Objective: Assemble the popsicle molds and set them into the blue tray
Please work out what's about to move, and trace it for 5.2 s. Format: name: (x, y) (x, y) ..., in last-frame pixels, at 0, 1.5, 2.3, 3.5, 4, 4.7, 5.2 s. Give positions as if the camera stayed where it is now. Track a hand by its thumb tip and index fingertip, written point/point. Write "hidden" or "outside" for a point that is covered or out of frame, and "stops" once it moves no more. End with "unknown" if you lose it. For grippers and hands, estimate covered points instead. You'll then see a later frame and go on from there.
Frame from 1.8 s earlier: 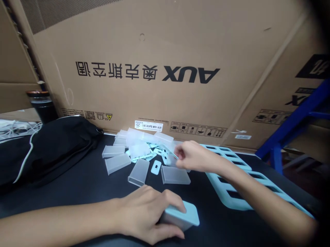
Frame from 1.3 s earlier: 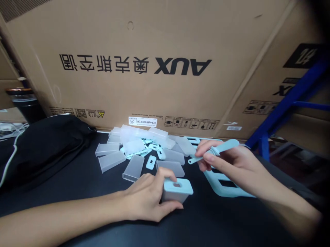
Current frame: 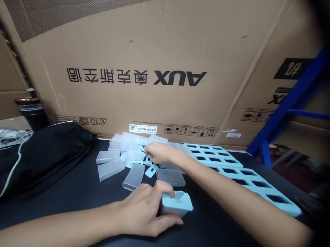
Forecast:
clear popsicle mold with blue lid: (175, 204) (181, 202) (196, 139) stops
blue popsicle stick: hidden (187, 192) (199, 129) (196, 131) stops
clear popsicle mold: (171, 178) (171, 178) (171, 178) (174, 180) (179, 196) (174, 218) (172, 217)
blue slotted mold lid: hidden (161, 166) (161, 166) (161, 166) (161, 166) (160, 171) (183, 181)
left hand: (179, 223)/(170, 194) (173, 217)/(178, 193) (166, 212)/(170, 213) (166, 206)/(169, 200) (175, 221)/(174, 201) (178, 246)/(178, 213) (183, 243)/(184, 218)
right hand: (154, 157)/(148, 158) (192, 210)/(177, 183) (197, 136)/(195, 133) (191, 149)/(196, 133) (169, 161)/(167, 161) (166, 173)/(158, 169) (185, 183)/(177, 170)

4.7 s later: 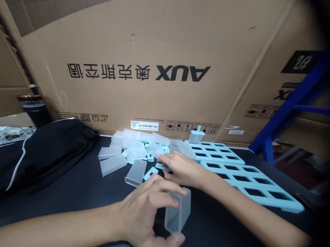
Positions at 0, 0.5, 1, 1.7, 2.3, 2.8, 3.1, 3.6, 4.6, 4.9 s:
clear popsicle mold: (177, 211) (175, 209) (174, 207) (175, 221) (157, 219) (163, 193) (168, 185) (176, 207) (181, 201) (216, 152)
blue slotted mold lid: (162, 167) (187, 176) (178, 194) (180, 230) (162, 231) (167, 199) (172, 190) (184, 204) (199, 197) (228, 146)
blue popsicle stick: hidden hidden hidden hidden hidden (203, 160) (197, 161) (205, 184) (212, 195) (236, 139)
blue slotted mold lid: (151, 174) (151, 174) (151, 174) (151, 174) (151, 174) (157, 172) (158, 163) stops
clear popsicle mold: (136, 172) (136, 172) (136, 172) (136, 172) (136, 172) (143, 166) stops
left hand: (181, 238)/(182, 206) (186, 235)/(188, 212) (183, 231)/(187, 204) outside outside/(167, 232) (168, 213)/(164, 200) (174, 201)/(168, 191) (188, 226)/(175, 200) (185, 219)/(167, 200) (184, 219)/(179, 205)
right hand: (168, 169)/(160, 165) (188, 178)/(180, 165) (178, 192)/(187, 194) (167, 175)/(173, 180) (157, 158)/(147, 151) (207, 168)/(198, 151) (204, 172)/(194, 158) (207, 174)/(203, 172) (197, 211)/(186, 191) (223, 153)/(218, 141)

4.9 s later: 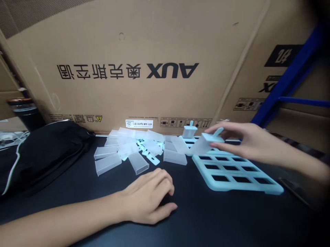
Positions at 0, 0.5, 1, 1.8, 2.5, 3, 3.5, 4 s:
clear popsicle mold: (203, 145) (202, 132) stops
blue slotted mold lid: (213, 139) (205, 126) (202, 128) stops
blue popsicle stick: (218, 132) (207, 121) (205, 124) stops
clear popsicle mold: (175, 158) (175, 158) (175, 158) (175, 158) (171, 159) (180, 166) (176, 172) (171, 180)
blue slotted mold lid: (153, 159) (153, 159) (153, 159) (153, 159) (166, 185) (174, 196) (171, 190) (169, 193)
left hand: (175, 208)/(170, 195) (170, 203)/(170, 199) (168, 203)/(169, 201) (168, 203)/(169, 202) (167, 199)/(168, 193) (167, 200)/(165, 195) (168, 197)/(163, 183) (169, 196)/(158, 182)
right hand: (209, 145)/(206, 135) (208, 128)/(206, 125) (199, 140)/(203, 125) (196, 142)/(206, 126) (175, 169)/(171, 162) (185, 172)/(176, 164) unknown

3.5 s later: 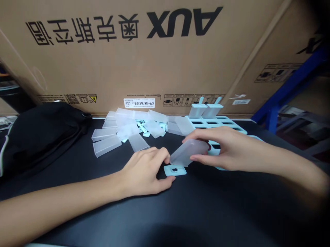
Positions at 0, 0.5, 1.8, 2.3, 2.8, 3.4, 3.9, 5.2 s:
clear popsicle mold: (180, 153) (174, 161) (156, 161) (166, 181) (182, 152) (177, 145) (218, 118) (227, 112)
blue slotted mold lid: (175, 170) (172, 173) (163, 178) (168, 201) (199, 155) (192, 136) (240, 109) (230, 106)
blue popsicle stick: hidden hidden hidden (188, 128) (230, 122) (209, 128) (261, 103) (235, 100)
left hand: (172, 177)/(166, 164) (173, 177)/(161, 163) (172, 167)/(152, 137) (167, 156)/(178, 152) (167, 148)/(162, 145) (169, 151)/(150, 152) (178, 169)/(169, 159) (177, 174)/(172, 173)

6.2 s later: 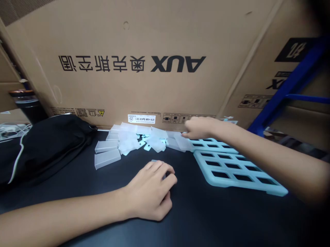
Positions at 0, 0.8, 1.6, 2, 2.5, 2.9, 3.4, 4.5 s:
clear popsicle mold: hidden hidden hidden hidden hidden (163, 144) (169, 152) (168, 169)
blue slotted mold lid: hidden hidden (158, 149) (160, 150) (164, 153) (168, 155) (172, 164) (170, 178)
clear popsicle mold: (159, 167) (161, 174) (144, 147) (143, 145) stops
clear popsicle mold: hidden hidden (154, 138) (165, 133) (168, 130) (170, 135) stops
left hand: (168, 193)/(172, 184) (163, 193)/(165, 186) (157, 179)/(160, 171) (154, 171)/(158, 165) (155, 171)/(158, 162) (156, 170)/(158, 161) (167, 177)/(160, 158) (166, 180)/(159, 174)
right hand: (184, 137)/(189, 134) (170, 153)/(168, 143) (160, 146)/(155, 134) (173, 139)/(165, 128) (170, 135)/(168, 128) (165, 157)/(162, 147) (175, 161)/(165, 156) (177, 176)/(165, 173)

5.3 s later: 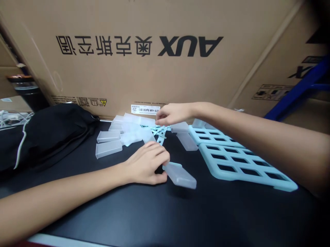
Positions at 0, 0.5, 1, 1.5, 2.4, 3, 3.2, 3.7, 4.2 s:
clear popsicle mold: (181, 176) (173, 171) (168, 171) (168, 166) (168, 167) (178, 163) (197, 133) (206, 125) (203, 127)
blue slotted mold lid: (173, 165) (160, 164) (173, 178) (170, 155) (171, 156) (174, 153) (198, 122) (208, 117) (207, 120)
blue popsicle stick: hidden hidden (161, 129) (168, 125) (172, 146) (176, 145) (202, 114) (214, 113) (211, 116)
left hand: (166, 173)/(163, 167) (168, 173)/(161, 163) (180, 190)/(175, 172) (177, 167)/(171, 156) (177, 168)/(171, 158) (180, 175)/(175, 157) (174, 164)/(174, 154) (166, 164)/(166, 160) (165, 164)/(166, 162)
right hand: (157, 128)/(158, 130) (165, 133)/(159, 133) (166, 132)/(164, 131) (172, 128)/(171, 126) (177, 151)/(179, 148) (179, 156)/(180, 146) (202, 120)/(203, 118) (216, 121)/(212, 117) (210, 117)/(208, 115)

